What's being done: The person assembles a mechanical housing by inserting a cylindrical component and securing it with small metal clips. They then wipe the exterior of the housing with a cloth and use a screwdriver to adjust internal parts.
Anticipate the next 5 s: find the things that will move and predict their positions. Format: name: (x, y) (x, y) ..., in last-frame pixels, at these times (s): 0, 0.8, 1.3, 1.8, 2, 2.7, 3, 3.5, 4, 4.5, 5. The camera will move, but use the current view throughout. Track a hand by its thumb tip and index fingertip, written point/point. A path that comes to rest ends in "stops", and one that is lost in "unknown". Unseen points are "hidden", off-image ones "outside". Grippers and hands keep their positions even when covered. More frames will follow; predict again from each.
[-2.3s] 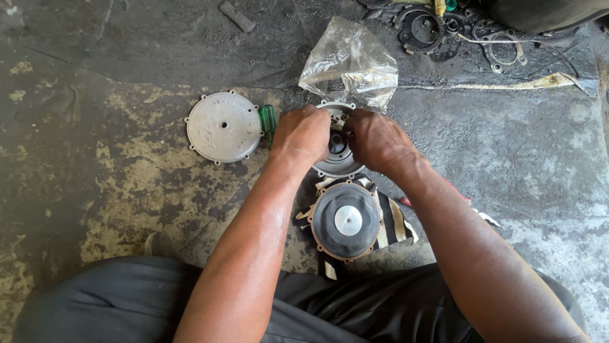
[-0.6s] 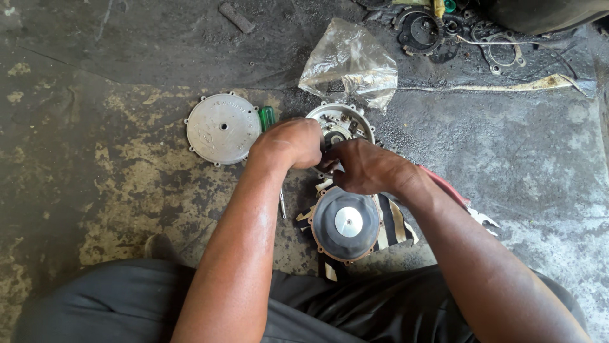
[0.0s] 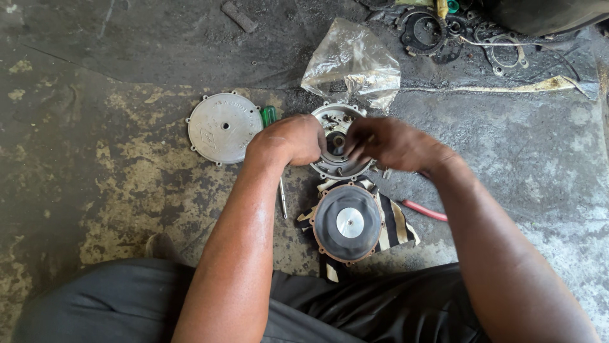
small black diaphragm with metal ring: (338, 143) (338, 143) (338, 143) (338, 143) (338, 143) (338, 143) (337, 144) (336, 144) (361, 117) (386, 90) (365, 93)
small metal lever: (341, 124) (341, 124) (344, 124) (345, 124) (345, 123) (344, 123) (349, 133) (351, 142) hidden hidden hidden
left hand: (302, 152)/(324, 153) (310, 138)/(323, 136) (321, 122)/(334, 121) (323, 128)/(337, 119) (334, 128)/(331, 121) (317, 123)/(326, 119) (325, 128)/(324, 124) (311, 150)/(312, 142) (309, 143)/(315, 138) (372, 125)/(364, 67) (377, 124)/(367, 56)
right hand: (361, 150)/(343, 145) (357, 132)/(357, 128) (353, 141)/(354, 141) (360, 142)/(358, 137) (362, 139)/(359, 132) (360, 134)/(358, 126) (339, 150)/(342, 131) (338, 149)/(340, 132) (363, 121)/(365, 107) (392, 95)/(371, 87) (374, 93)/(360, 92)

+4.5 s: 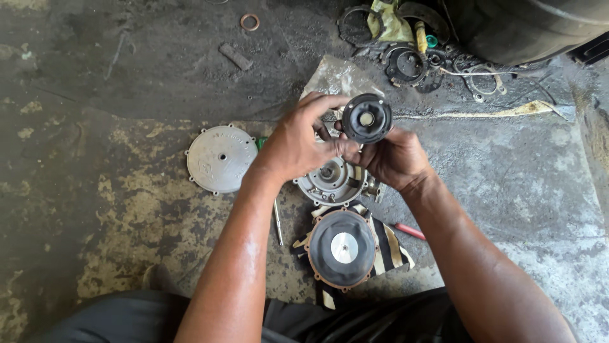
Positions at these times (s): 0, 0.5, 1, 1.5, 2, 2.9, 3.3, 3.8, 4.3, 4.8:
small black diaphragm with metal ring: (366, 119) (348, 122) (300, 96) (305, 106) (312, 111) (347, 132) (333, 125) (330, 123) (324, 126) (326, 127)
large black diaphragm with orange rim and silver center: (344, 248) (344, 248) (344, 248) (339, 252) (234, 237) stops
black and cream striped cloth: (385, 249) (385, 249) (385, 249) (385, 249) (345, 251) (363, 118) (389, 123) (356, 172) (345, 155) (345, 136)
left hand: (357, 150)/(347, 99) (361, 148)/(348, 89) (319, 91)/(300, 84) (308, 85)/(303, 92) (310, 88)/(312, 96) (341, 110)/(371, 116) (308, 102)/(349, 104) (306, 96)/(347, 89) (281, 98)/(338, 89) (286, 98)/(341, 87)
right hand: (374, 122)/(355, 115) (359, 121)/(346, 120) (401, 183)/(399, 181) (353, 234)/(354, 213) (347, 239)/(353, 222) (346, 142)/(346, 110) (402, 133)/(398, 98) (363, 155)/(360, 140) (348, 179)/(328, 160) (349, 171)/(333, 156)

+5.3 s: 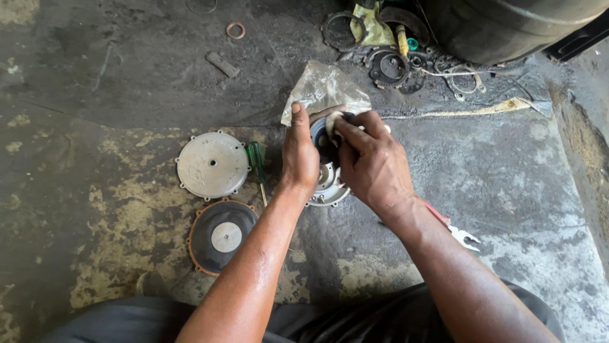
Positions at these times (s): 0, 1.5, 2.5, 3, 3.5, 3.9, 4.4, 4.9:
small black diaphragm with metal ring: (325, 136) (313, 131) (322, 143) (328, 143) (333, 144) (309, 133) (307, 122) (314, 134)
black and cream striped cloth: (341, 126) (345, 173) (337, 151) (337, 146) (359, 128) (334, 140) (319, 151) (334, 133)
left hand: (293, 106)/(342, 109) (276, 100)/(322, 102) (289, 117)/(334, 118) (310, 113)/(356, 109) (301, 108)/(331, 112) (269, 111)/(318, 110) (262, 98)/(321, 93) (275, 107)/(330, 109)
right hand: (344, 142)/(336, 122) (345, 138)/(350, 133) (342, 150)/(333, 131) (332, 148)/(333, 127) (357, 127)/(354, 122) (325, 165)/(318, 147) (330, 178)/(311, 150) (343, 156)/(332, 120)

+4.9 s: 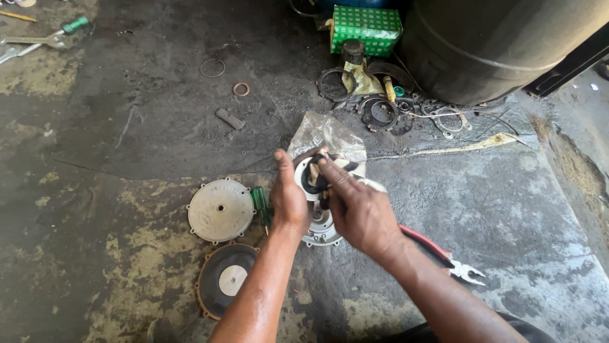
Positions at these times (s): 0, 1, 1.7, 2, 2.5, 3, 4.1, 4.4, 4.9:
small black diaphragm with metal ring: (310, 176) (324, 183) (343, 174) (336, 179) (325, 204) (321, 208) (315, 211) stops
black and cream striped cloth: (328, 174) (343, 317) stops
left hand: (275, 156)/(324, 154) (315, 164)/(334, 148) (333, 170)/(341, 169) (328, 168)/(332, 165) (293, 192)/(289, 190) (293, 206)/(291, 199) (301, 213)/(305, 193) (299, 216)/(308, 201) (295, 212)/(307, 198)
right hand: (336, 194)/(325, 164) (323, 216)/(334, 167) (328, 201)/(349, 152) (326, 205)/(341, 156) (321, 227)/(328, 183) (321, 231)/(319, 190) (318, 228)/(319, 193) (322, 228)/(319, 201) (320, 227)/(321, 200)

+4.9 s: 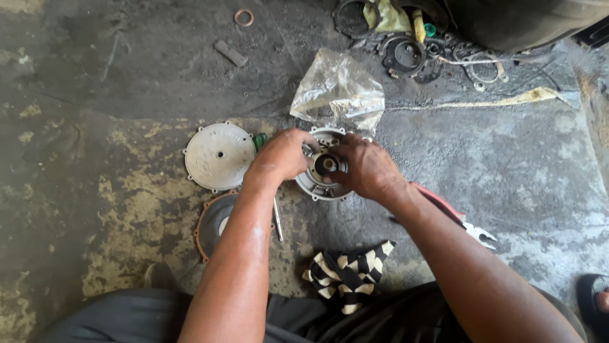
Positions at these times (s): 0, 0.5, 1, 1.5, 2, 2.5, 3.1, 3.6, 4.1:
left hand: (305, 162)/(318, 147) (306, 162)/(318, 148) (308, 165)/(317, 150) (302, 148)/(303, 143) (303, 155)/(301, 144) (334, 174)/(326, 144) (327, 178)/(324, 144) (321, 176)/(325, 154) (325, 170)/(316, 156)
right hand: (331, 180)/(334, 150) (334, 177)/(333, 151) (337, 178)/(333, 154) (333, 170)/(327, 158) (316, 191)/(309, 188) (353, 151)/(347, 147) (349, 158)/(344, 147) stops

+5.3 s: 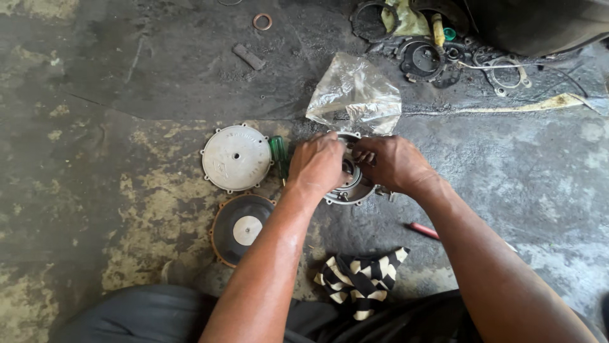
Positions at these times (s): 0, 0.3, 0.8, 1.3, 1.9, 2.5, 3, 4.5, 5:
left hand: (347, 176)/(334, 155) (348, 178)/(340, 145) (343, 180)/(337, 148) (341, 178)/(337, 149) (338, 179)/(337, 151) (339, 180)/(335, 152) (321, 167)/(345, 137) (343, 182)/(343, 156) (345, 182)/(340, 154)
right hand: (362, 164)/(354, 149) (364, 167)/(356, 152) (364, 167)/(351, 155) (362, 164)/(355, 154) (362, 171)/(354, 163) (355, 161)/(359, 158) (367, 163)/(360, 153) (361, 166)/(361, 160) (358, 164)/(359, 159)

